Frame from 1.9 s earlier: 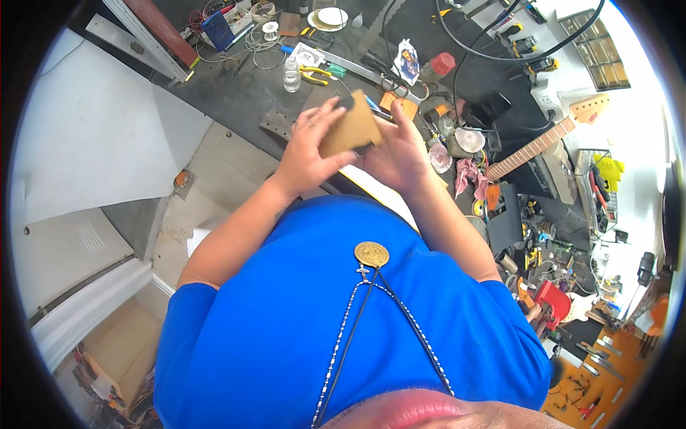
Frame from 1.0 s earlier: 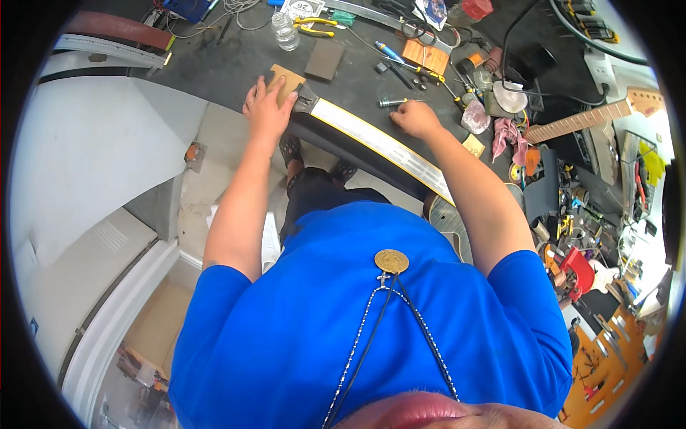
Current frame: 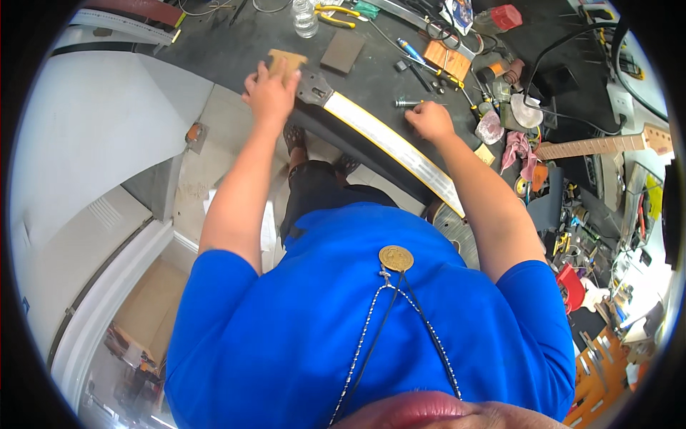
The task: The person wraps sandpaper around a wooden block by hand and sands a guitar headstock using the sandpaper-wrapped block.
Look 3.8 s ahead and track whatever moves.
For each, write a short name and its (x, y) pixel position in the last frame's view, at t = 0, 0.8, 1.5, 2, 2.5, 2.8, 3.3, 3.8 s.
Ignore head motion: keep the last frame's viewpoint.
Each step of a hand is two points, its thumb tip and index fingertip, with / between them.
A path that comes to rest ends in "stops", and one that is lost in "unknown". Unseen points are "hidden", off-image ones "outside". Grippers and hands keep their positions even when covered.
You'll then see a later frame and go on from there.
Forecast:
wooden block wrapped in sandpaper: (283, 68) (309, 79) (285, 71) (300, 75) (292, 72) (301, 74) (304, 81) (295, 92)
small metal-handled screwdriver: (411, 104) (411, 88) (420, 80) (420, 80) (420, 80) hidden hidden hidden
left hand: (304, 82)/(292, 66) (317, 89)/(303, 72) (311, 80)/(301, 65) (316, 88)/(308, 71) (310, 79)/(275, 65) (317, 86)/(285, 71) (319, 92)/(290, 73) (313, 103)/(283, 87)
right hand: (408, 116)/(413, 125) (408, 94)/(415, 118) (388, 97)/(399, 118) (389, 100)/(399, 120) (329, 73)/(336, 63) (320, 76)/(324, 66) (316, 81)/(287, 57) (320, 86)/(296, 67)

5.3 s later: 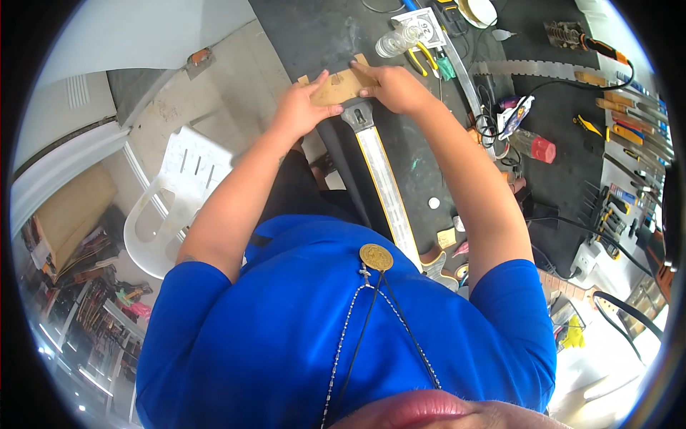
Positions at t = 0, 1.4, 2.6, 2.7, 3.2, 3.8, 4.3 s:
wooden block wrapped in sandpaper: (337, 87) (335, 83) (335, 84) (342, 110) (343, 100) (343, 105) (335, 78)
left hand: (341, 106)/(328, 71) (338, 104)/(324, 71) (340, 111)/(323, 79) (340, 125)/(326, 89) (343, 121)/(328, 85) (350, 123)/(332, 91) (342, 101)/(326, 75)
right hand: (362, 92)/(353, 63) (361, 92)/(355, 63) (362, 96)/(354, 65) (366, 111)/(357, 81) (367, 106)/(359, 74) (352, 109)/(358, 76) (342, 86)/(347, 58)

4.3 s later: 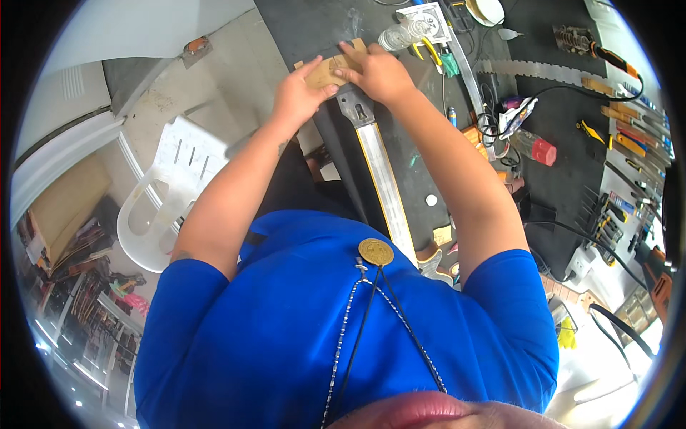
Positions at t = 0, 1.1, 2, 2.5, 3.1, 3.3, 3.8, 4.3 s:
wooden block wrapped in sandpaper: (331, 70) (341, 93) (332, 73) (329, 66) (343, 103) (331, 68) (328, 75) (341, 100)
left hand: (339, 94)/(323, 66) (345, 113)/(328, 79) (340, 96)/(322, 67) (338, 92)/(317, 65) (344, 119)/(327, 85) (340, 93)/(321, 66) (336, 100)/(317, 76) (342, 118)/(325, 86)
right hand: (339, 78)/(344, 49) (348, 91)/(352, 62) (342, 76)/(346, 50) (340, 72)/(341, 46) (353, 102)/(354, 76) (345, 71)/(345, 48) (342, 78)/(343, 56) (350, 96)/(351, 72)

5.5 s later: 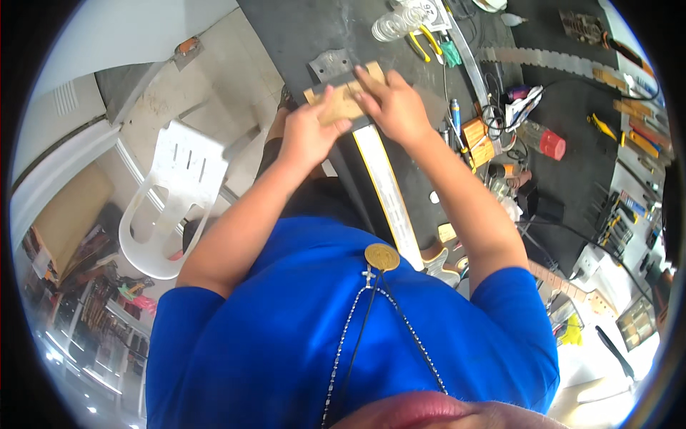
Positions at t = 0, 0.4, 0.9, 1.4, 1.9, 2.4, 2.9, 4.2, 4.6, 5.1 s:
wooden block wrapped in sandpaper: (345, 98) (346, 100) (343, 90) (327, 63) (309, 53) (230, 132) (191, 149) (103, 33) (198, 68) (166, 110)
left hand: (345, 114)/(328, 78) (347, 117)/(329, 82) (343, 109)/(324, 77) (338, 89)/(319, 62) (310, 74)/(290, 46) (241, 139)/(288, 142) (93, 156)/(210, 77) unknown
right hand: (355, 91)/(356, 68) (354, 91)/(355, 68) (352, 85)/(352, 61) (347, 64)/(345, 41) (323, 48)/(323, 26) unknown

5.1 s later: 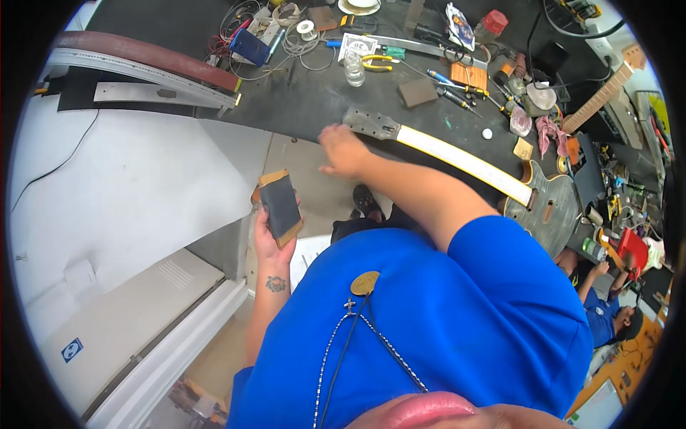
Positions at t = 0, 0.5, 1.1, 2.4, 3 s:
wooden block wrapped in sandpaper: (280, 207) (265, 209) (278, 183) (351, 120) (345, 118)
left hand: (263, 207)/(277, 189) (251, 206)/(265, 192) (268, 179)/(276, 177) (361, 127)/(344, 113) (362, 128)/(350, 115)
right hand: (325, 164)/(330, 132) (337, 163)/(328, 131) (359, 179)/(354, 151) (408, 162)/(396, 136) (465, 142)/(477, 151)

